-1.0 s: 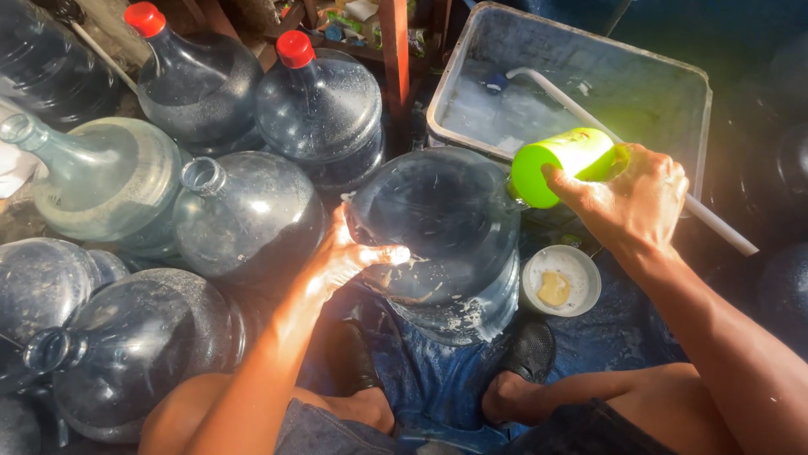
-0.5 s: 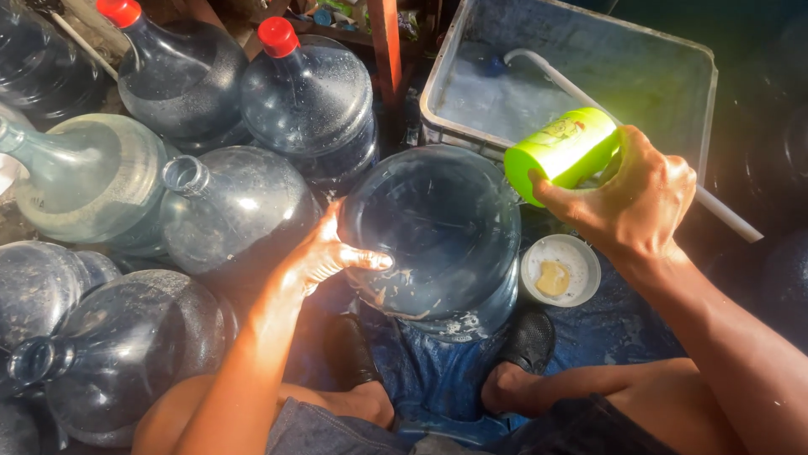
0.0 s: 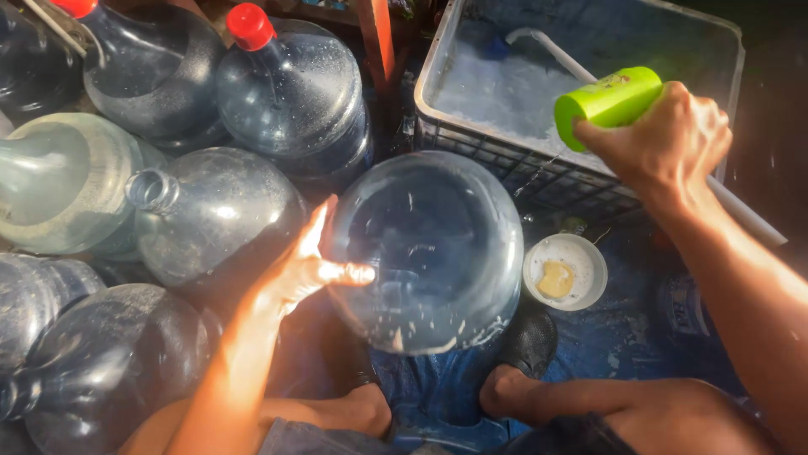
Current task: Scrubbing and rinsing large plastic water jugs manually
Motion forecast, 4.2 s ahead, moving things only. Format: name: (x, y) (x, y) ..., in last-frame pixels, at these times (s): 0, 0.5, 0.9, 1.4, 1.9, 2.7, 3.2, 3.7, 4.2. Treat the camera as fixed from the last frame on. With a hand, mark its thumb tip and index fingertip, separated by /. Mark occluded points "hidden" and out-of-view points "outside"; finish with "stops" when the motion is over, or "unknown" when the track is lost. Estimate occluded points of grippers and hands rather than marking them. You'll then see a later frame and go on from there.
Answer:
large clear blue water jug: (427, 252) (415, 250) (428, 246) (435, 242) (432, 248) (435, 256) (437, 252) (464, 257) (440, 240)
lime green plastic mug: (607, 105) (563, 129) (541, 118) (577, 124) (586, 176) (577, 164) (578, 144) (557, 161) (553, 121)
left hand: (369, 275)/(329, 202) (369, 228)/(345, 183) (382, 222)/(363, 189) (392, 215)/(364, 183) (379, 222)/(334, 194) (396, 254)/(371, 227) (376, 232)/(350, 218) (397, 239)/(368, 212) (382, 219)/(355, 191)
right hand: (569, 121)/(652, 125) (546, 133)/(587, 119) (549, 113)/(564, 125) (596, 114)/(626, 137) (584, 179)/(617, 172) (527, 208)/(642, 153) (540, 181)/(637, 144) (565, 182)/(593, 170) (531, 144)/(588, 131)

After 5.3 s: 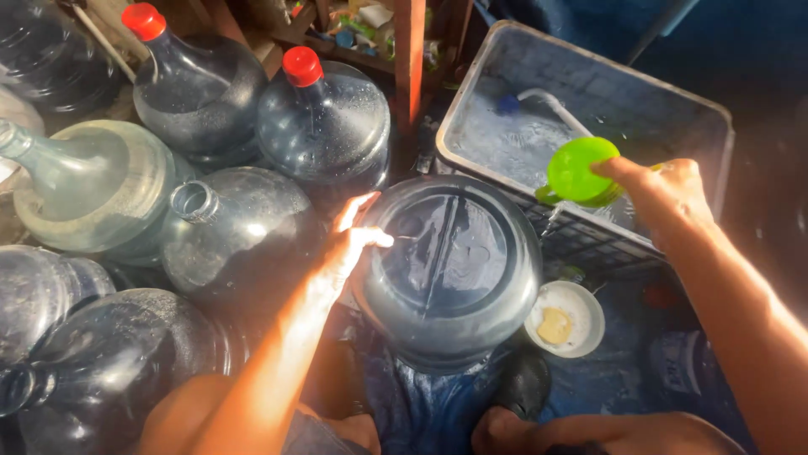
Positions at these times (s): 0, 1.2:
lime green plastic mug: (585, 172) (591, 227)
left hand: (385, 241)/(380, 192) (387, 244)/(371, 220)
right hand: (597, 161)/(626, 187) (569, 241)/(639, 249)

